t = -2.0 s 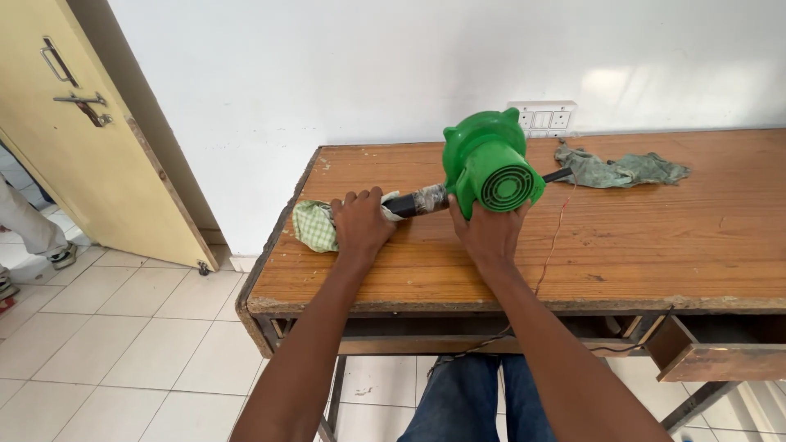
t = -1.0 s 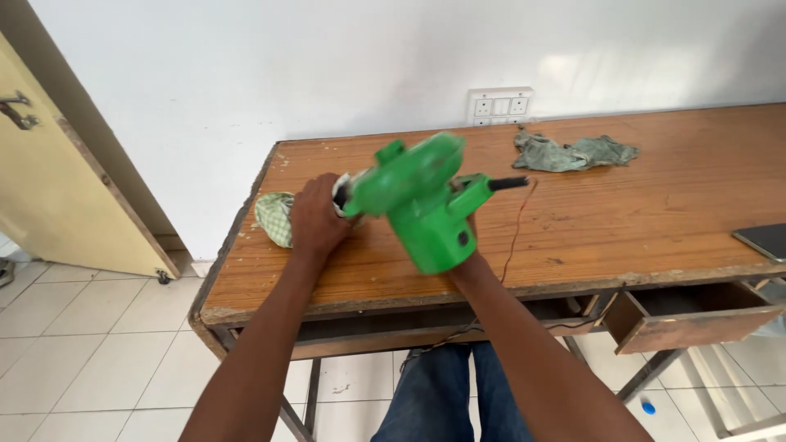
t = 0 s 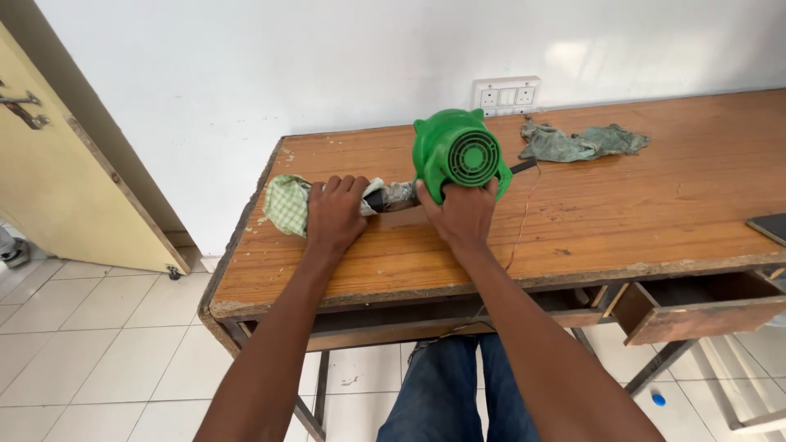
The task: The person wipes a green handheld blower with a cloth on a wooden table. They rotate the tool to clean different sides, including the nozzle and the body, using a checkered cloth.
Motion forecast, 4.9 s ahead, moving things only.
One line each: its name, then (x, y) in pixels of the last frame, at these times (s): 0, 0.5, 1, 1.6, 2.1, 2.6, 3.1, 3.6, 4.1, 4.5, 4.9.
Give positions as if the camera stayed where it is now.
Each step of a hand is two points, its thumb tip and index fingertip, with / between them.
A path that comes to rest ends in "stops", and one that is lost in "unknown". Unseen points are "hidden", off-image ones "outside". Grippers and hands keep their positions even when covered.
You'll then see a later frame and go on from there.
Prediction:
green handheld blower: (454, 160) (462, 143) (422, 180) (422, 187) (454, 137) (462, 134) (424, 164) (414, 177) (442, 145) (447, 147) (450, 155)
light green checkered cloth: (303, 204) (285, 211) (291, 210) (292, 203) (279, 209) (276, 211) (304, 199) (295, 197) (309, 186) (326, 186) (343, 186)
left hand: (358, 211)/(362, 185) (334, 202)/(335, 179) (354, 201)/(341, 175) (364, 195)/(343, 170) (332, 198)/(332, 171) (329, 197)/(327, 169) (359, 202)/(360, 157) (352, 200)/(340, 156) (321, 195)/(297, 174) (359, 196)/(354, 181) (377, 197)/(375, 192)
right hand: (418, 184)/(445, 202) (423, 179)/(445, 182) (464, 173)/(428, 167) (423, 196)/(424, 176) (412, 178)/(438, 160) (419, 175)/(450, 156) (403, 191)/(415, 167) (414, 189)/(416, 168) (414, 188)/(422, 166) (413, 189)/(422, 171) (414, 193)/(428, 180)

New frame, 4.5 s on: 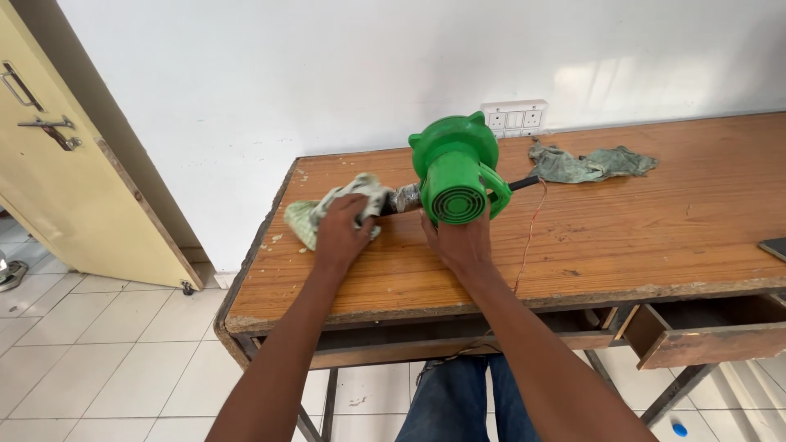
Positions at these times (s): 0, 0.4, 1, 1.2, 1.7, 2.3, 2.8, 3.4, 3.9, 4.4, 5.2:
green handheld blower: (454, 172) (458, 179) (460, 190) (459, 190) (449, 195) (467, 199) (466, 200) (458, 190) (455, 187) (454, 197) (447, 190)
light green checkered cloth: (338, 209) (354, 209) (350, 216) (346, 218) (450, 186) (448, 192) (454, 200) (459, 190) (447, 198) (445, 196) (431, 201)
left hand: (370, 218)/(365, 204) (387, 220)/(385, 215) (390, 228)/(384, 208) (385, 222)/(383, 209) (499, 194)/(499, 174) (514, 142)/(496, 162) (511, 145)/(494, 166) (493, 201)/(487, 162) (475, 208)/(473, 189) (483, 210)/(479, 175) (444, 205)/(447, 184)
right hand: (422, 213)/(431, 195) (422, 216)/(437, 203) (425, 213)/(449, 230) (423, 214)/(449, 233) (434, 236)/(442, 197) (438, 225)/(447, 210) (435, 227)/(447, 202) (442, 224)/(450, 201) (445, 225)/(446, 201) (463, 213)/(447, 201) (442, 223)/(435, 204)

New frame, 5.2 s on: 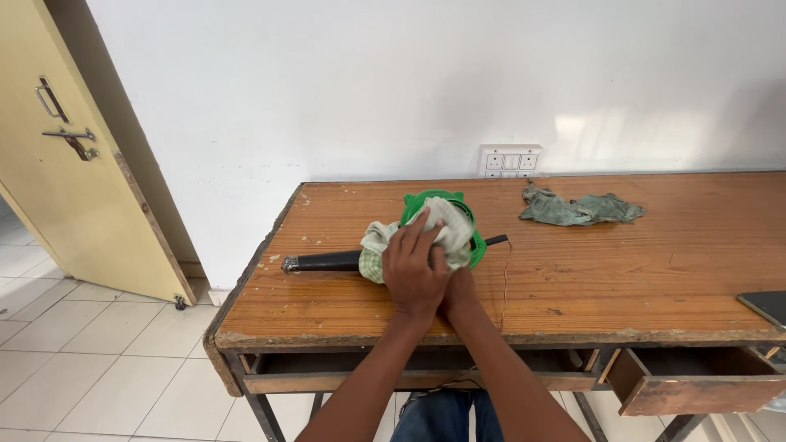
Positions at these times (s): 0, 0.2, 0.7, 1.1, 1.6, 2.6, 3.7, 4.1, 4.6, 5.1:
green handheld blower: (440, 227) (440, 227) (437, 225) (437, 227) (441, 233) (433, 229) (457, 224) (469, 233) (467, 226) (458, 225)
light green checkered cloth: (420, 238) (402, 247) (418, 248) (417, 246) (395, 243) (402, 255) (431, 223) (452, 211) (455, 201) (438, 210)
left hand: (433, 243)/(437, 222) (417, 246)/(424, 240) (453, 252)/(448, 234) (444, 250)/(441, 238) (404, 235)/(404, 224) (466, 266)/(465, 255) (500, 216)/(512, 203) (498, 205)/(498, 198) (485, 202)/(495, 192) (486, 190)/(487, 178)
right hand: (432, 259)/(427, 240) (424, 268)/(422, 251) (457, 249)/(431, 238) (443, 254)/(435, 244) (418, 268)/(421, 255) (430, 264)/(428, 250) (418, 260)/(436, 228) (430, 249)/(452, 265) (446, 225)/(446, 212) (454, 237)/(461, 235)

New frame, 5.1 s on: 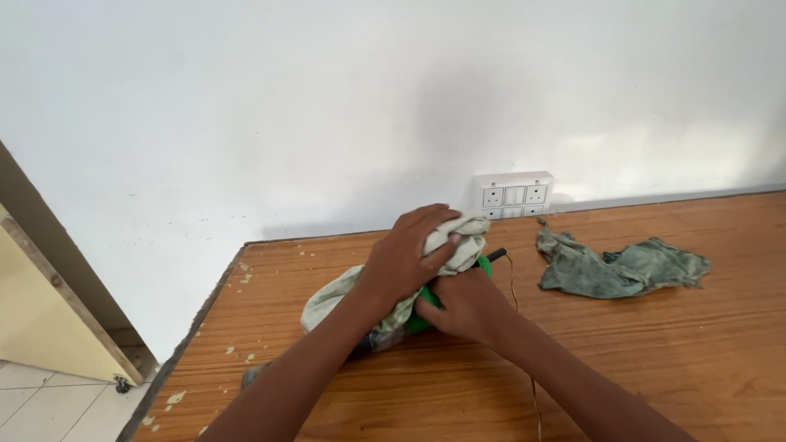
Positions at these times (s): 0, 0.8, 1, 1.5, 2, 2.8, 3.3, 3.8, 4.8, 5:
green handheld blower: (427, 285) (437, 269) (431, 265) (436, 268) (443, 264) (451, 264) (451, 267) (449, 266) (444, 260) (444, 261)
light green checkered cloth: (393, 276) (383, 260) (369, 259) (376, 272) (384, 270) (391, 256) (389, 279) (380, 283) (385, 275) (384, 277)
left hand: (461, 244)/(462, 222) (389, 227)/(391, 200) (360, 229)/(358, 212) (380, 219)/(395, 243) (403, 214)/(406, 230) (421, 201)/(412, 210) (419, 222)/(407, 219) (419, 224)/(409, 247) (413, 254)/(422, 236) (414, 249)/(421, 234)
right hand: (422, 306)/(433, 297) (419, 326)/(430, 308) (424, 330)/(440, 317) (426, 333)/(436, 313) (431, 334)/(446, 321) (431, 332)/(439, 315) (438, 330)/(451, 317) (437, 332)/(450, 315) (442, 332)/(459, 318) (441, 333)/(457, 315)

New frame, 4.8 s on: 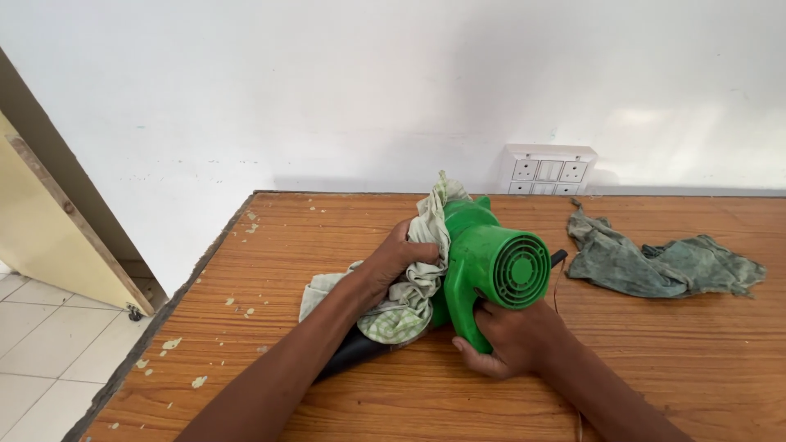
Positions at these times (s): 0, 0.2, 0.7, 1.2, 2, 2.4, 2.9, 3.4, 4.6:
left hand: (440, 253)/(450, 233) (441, 247)/(450, 230) (436, 226)/(432, 220) (432, 240)/(440, 208) (441, 249)/(425, 203) (441, 238)/(437, 201) (441, 247)/(432, 199) (437, 252)/(420, 200) (432, 226)/(432, 199)

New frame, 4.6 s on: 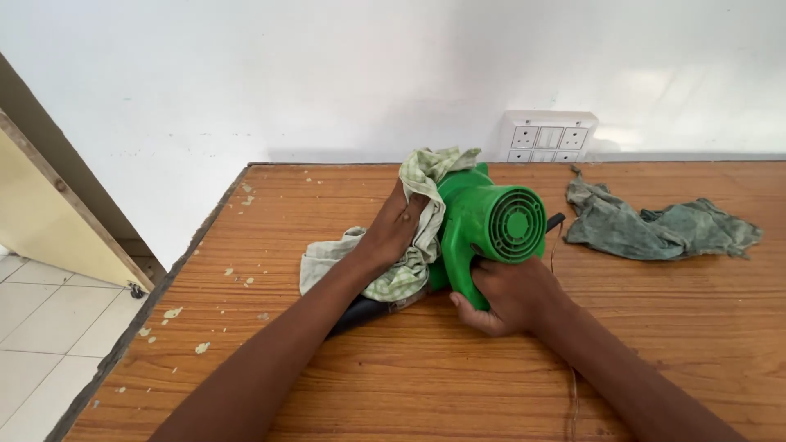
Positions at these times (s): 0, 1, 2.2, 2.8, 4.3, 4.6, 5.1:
left hand: (428, 192)/(428, 165) (441, 196)/(432, 162) (443, 197)/(433, 163) (442, 196)/(434, 162) (440, 196)/(430, 162) (439, 196)/(431, 160) (427, 192)/(426, 172)
right hand: (458, 300)/(480, 288) (458, 299)/(478, 285) (477, 285)/(485, 270) (477, 284)/(486, 277) (478, 274)/(486, 275) (478, 275)/(487, 275) (484, 272)/(480, 254)

